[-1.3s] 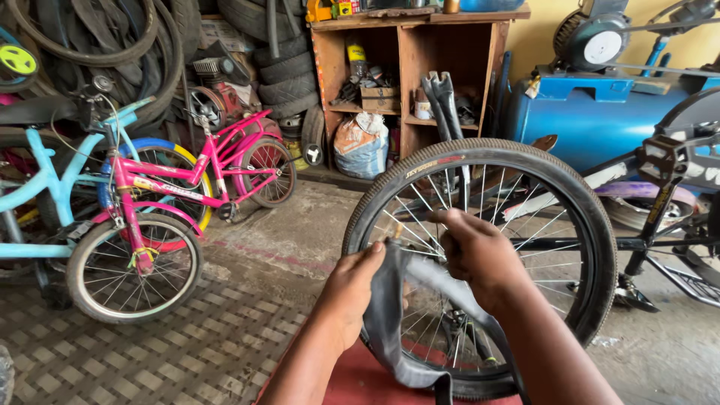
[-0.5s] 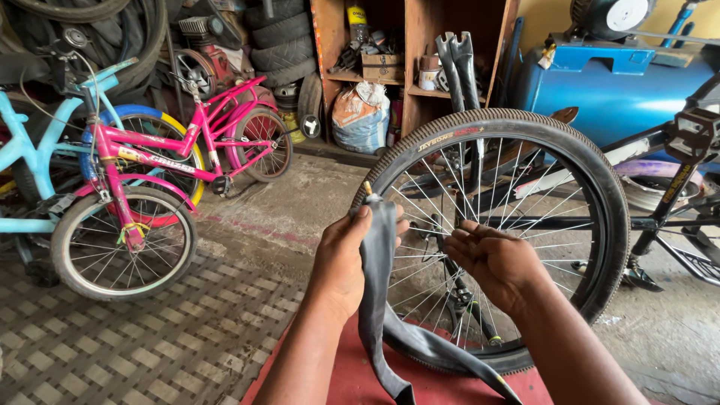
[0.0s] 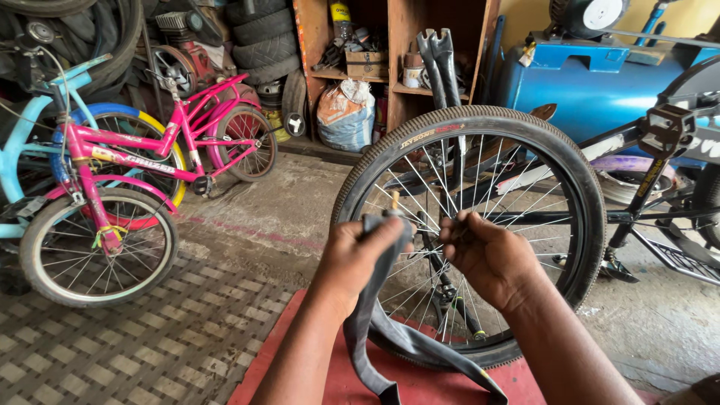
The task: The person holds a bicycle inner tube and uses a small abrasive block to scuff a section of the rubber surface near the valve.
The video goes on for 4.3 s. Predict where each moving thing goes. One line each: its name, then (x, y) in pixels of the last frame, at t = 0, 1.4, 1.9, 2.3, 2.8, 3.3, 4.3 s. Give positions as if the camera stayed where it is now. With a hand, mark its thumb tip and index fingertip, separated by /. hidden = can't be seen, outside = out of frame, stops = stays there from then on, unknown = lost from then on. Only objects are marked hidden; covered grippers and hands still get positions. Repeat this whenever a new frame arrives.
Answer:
grey-black rubber inner tube: (366, 309) (381, 318) (380, 315) (380, 315) (378, 315) (379, 316) (385, 329)
left hand: (398, 224)/(406, 235) (428, 260)/(414, 267) (425, 255)/(417, 255) (423, 256)/(413, 261) (424, 256)/(407, 268) (426, 260)/(407, 266) (420, 249)/(410, 250)
right hand: (478, 212)/(462, 220) (446, 220)/(442, 218) (492, 229)/(484, 214) (490, 219)/(477, 209) (469, 214)/(455, 204) (441, 232)/(436, 222) (439, 234)/(441, 225)

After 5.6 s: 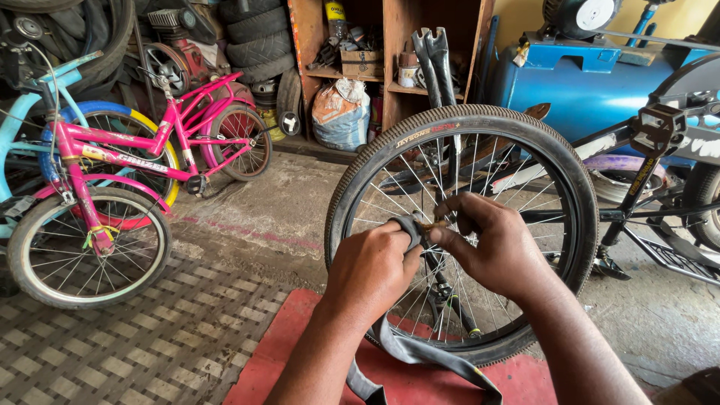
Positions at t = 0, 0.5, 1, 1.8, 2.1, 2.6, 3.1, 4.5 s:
grey-black rubber inner tube: (382, 335) (393, 339) (399, 325) (246, 319) (219, 320) (257, 350) stops
black knobby bicycle tire: (462, 236) (462, 236) (462, 236) (462, 236) (443, 222) (454, 235) (491, 251) (355, 290)
spoked bicycle wheel rim: (458, 239) (458, 239) (458, 239) (458, 239) (445, 241) (453, 255) (480, 270) (309, 324)
left hand: (421, 251)/(411, 248) (422, 249)/(415, 247) (443, 245)/(433, 234) (156, 197)/(157, 216) (182, 238)/(191, 263) (240, 245)/(239, 255) (401, 219)/(361, 172) (358, 224)/(349, 220)
right hand: (435, 229)/(446, 225) (451, 200)/(462, 223) outside/(594, 401) (483, 194)/(498, 175) (451, 132)/(467, 76) (453, 160)/(461, 115) (497, 188)/(496, 129) (336, 194)/(367, 134)

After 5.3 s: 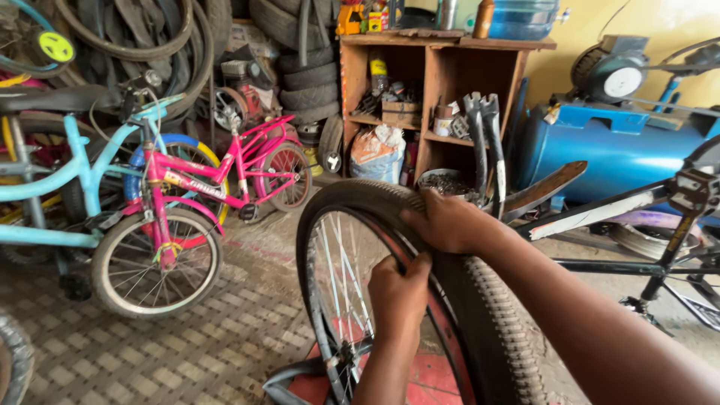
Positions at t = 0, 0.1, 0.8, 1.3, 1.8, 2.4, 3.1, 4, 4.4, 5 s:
grey-black rubber inner tube: (295, 377) (295, 377) (295, 377) (295, 377) (295, 377) (295, 377) (295, 377) (295, 377) (326, 398) (346, 370)
black knobby bicycle tire: (416, 309) (412, 313) (451, 218) (340, 43) (160, 173) stops
spoked bicycle wheel rim: (371, 332) (367, 336) (358, 302) (350, 274) (338, 275) (344, 249) (410, 276) (459, 263) (461, 252) (470, 266)
left hand: (425, 255)/(420, 273) (419, 251)/(411, 281) (331, 244)/(344, 264) (350, 290)/(352, 315) (348, 306)/(326, 309) (333, 256)/(325, 266) (439, 250)/(422, 266) (338, 325)/(330, 327) outside (340, 307)/(333, 309)
right hand: (406, 218)/(423, 192) (400, 221)/(426, 194) (486, 122)/(508, 103) outside (281, 113)/(291, 93) (393, 200)/(402, 190) (442, 261)/(426, 266) (532, 234)/(534, 218) (543, 226)/(557, 215) (494, 206)/(495, 195)

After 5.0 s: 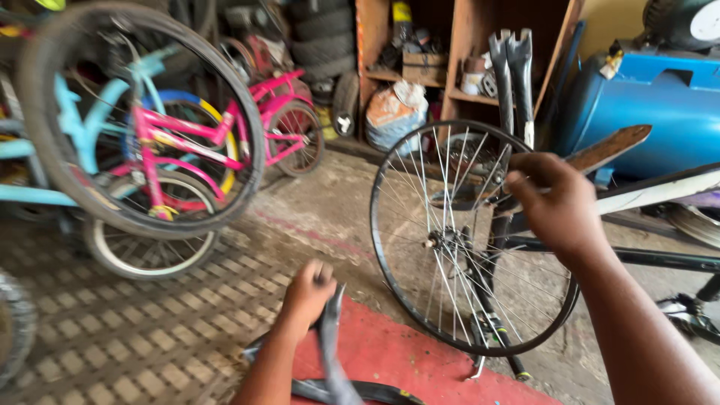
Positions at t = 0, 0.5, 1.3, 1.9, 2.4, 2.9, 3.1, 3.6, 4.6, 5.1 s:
grey-black rubber inner tube: (328, 349) outside hidden hidden hidden hidden hidden hidden hidden hidden
left hand: (333, 281)/(326, 282) (354, 128)/(367, 96) (380, 242)/(392, 250) (398, 177)/(420, 182) (396, 183)/(397, 173) (464, 306)/(471, 302) (413, 209)/(418, 209) (397, 151)/(411, 182) (359, 249)/(352, 206) (421, 242)/(418, 226)
right hand: (511, 180)/(515, 165) (432, 161)/(377, 188) (439, 125)/(429, 105) (433, 164)/(414, 150) (421, 195)/(404, 207) (445, 160)/(427, 167) (437, 172)/(414, 198) (441, 181)/(410, 146) (450, 97)/outside (477, 92)/outside

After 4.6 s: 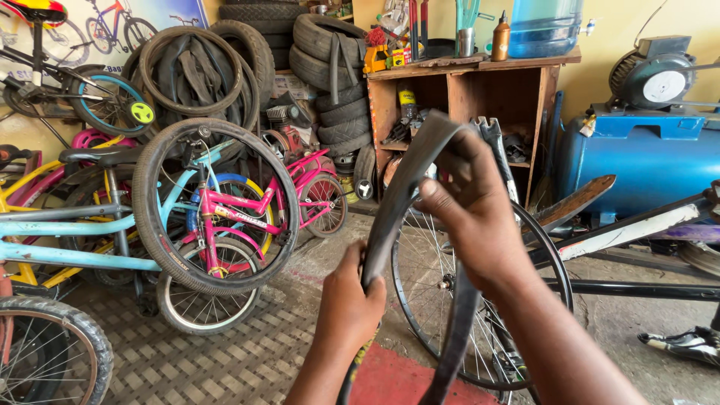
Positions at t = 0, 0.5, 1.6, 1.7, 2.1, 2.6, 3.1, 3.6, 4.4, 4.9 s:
grey-black rubber inner tube: (399, 208) (422, 215) (437, 242) (444, 249) (442, 298) (479, 337) (496, 252) (582, 360) outside outside
left hand: (383, 277)/(376, 249) (417, 261)/(417, 255) (433, 260)/(441, 249) (434, 266)/(447, 252) (451, 275)/(469, 268) (494, 306)/(512, 298) (522, 286)/(484, 251) (597, 348)/(609, 345) outside outside
right hand: (423, 186)/(448, 131) (435, 184)/(476, 106) (448, 200)/(466, 145) (450, 204)/(464, 157) (488, 212)/(493, 202) (540, 218)/(462, 243) (615, 184)/(510, 182) (628, 282)/(597, 276) outside outside

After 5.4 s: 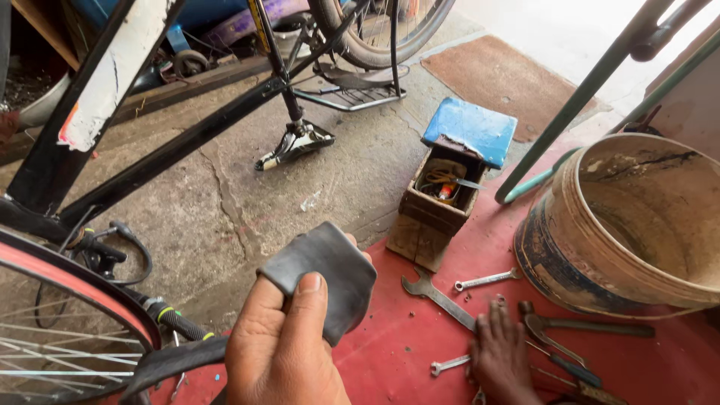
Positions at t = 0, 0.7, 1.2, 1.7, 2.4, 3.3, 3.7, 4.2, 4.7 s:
grey-black rubber inner tube: (324, 276) (328, 289) (332, 284) (343, 276) (237, 307) (194, 355) (201, 381) (206, 365) (220, 360)
wooden box with blue lid: (452, 174) (452, 174) (452, 174) (454, 173) (378, 266) (364, 279) stops
small yellow tin of tools: (442, 180) (442, 180) (442, 180) (442, 180) (442, 180) (402, 220) stops
small dark abrasive block: hidden hidden hidden hidden hidden hidden hidden (387, 171) (423, 183)
large dark open-end wrench: (444, 301) (436, 300) (429, 355) stops
small silver combination wrench: (486, 279) (482, 282) (455, 327) stops
left hand: (315, 277)/(329, 237) (320, 291)/(337, 253) (325, 292)/(341, 254) (336, 286)/(350, 252) (224, 309)/(233, 270) (166, 364)/(193, 317) (169, 382)/(189, 346) (165, 366)/(192, 339) (180, 361)/(211, 338)
right hand: (468, 342)/(474, 311) (459, 309)/(448, 296) (449, 371)/(456, 362) (420, 219)/(428, 197) (331, 327)/(331, 308) (366, 255)/(366, 243) (334, 299)/(333, 294) (384, 193)/(385, 175) (425, 204)/(427, 189)

